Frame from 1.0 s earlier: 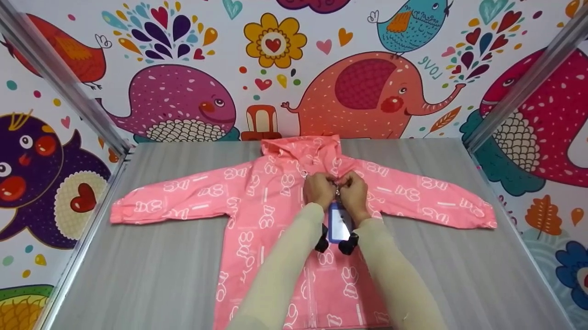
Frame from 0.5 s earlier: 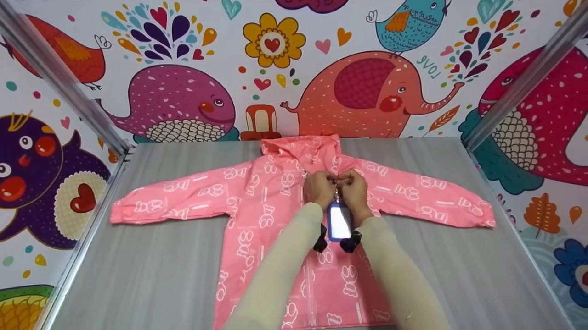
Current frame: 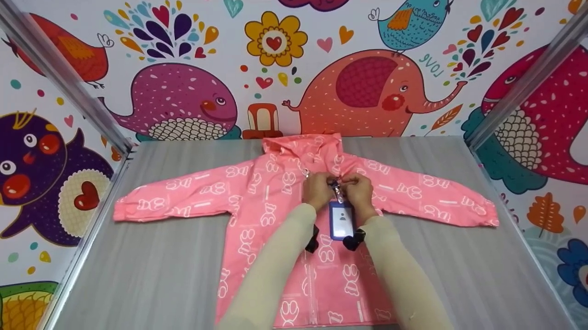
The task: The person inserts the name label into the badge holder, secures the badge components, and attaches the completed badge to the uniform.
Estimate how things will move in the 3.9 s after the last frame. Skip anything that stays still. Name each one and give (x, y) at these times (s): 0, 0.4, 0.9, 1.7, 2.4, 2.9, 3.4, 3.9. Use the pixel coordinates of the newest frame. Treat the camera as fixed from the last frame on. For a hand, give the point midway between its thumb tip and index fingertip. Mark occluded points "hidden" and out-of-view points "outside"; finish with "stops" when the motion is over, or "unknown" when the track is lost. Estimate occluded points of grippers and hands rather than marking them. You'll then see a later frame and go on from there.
left hand: (333, 187) (336, 187) (335, 189) (323, 189) stops

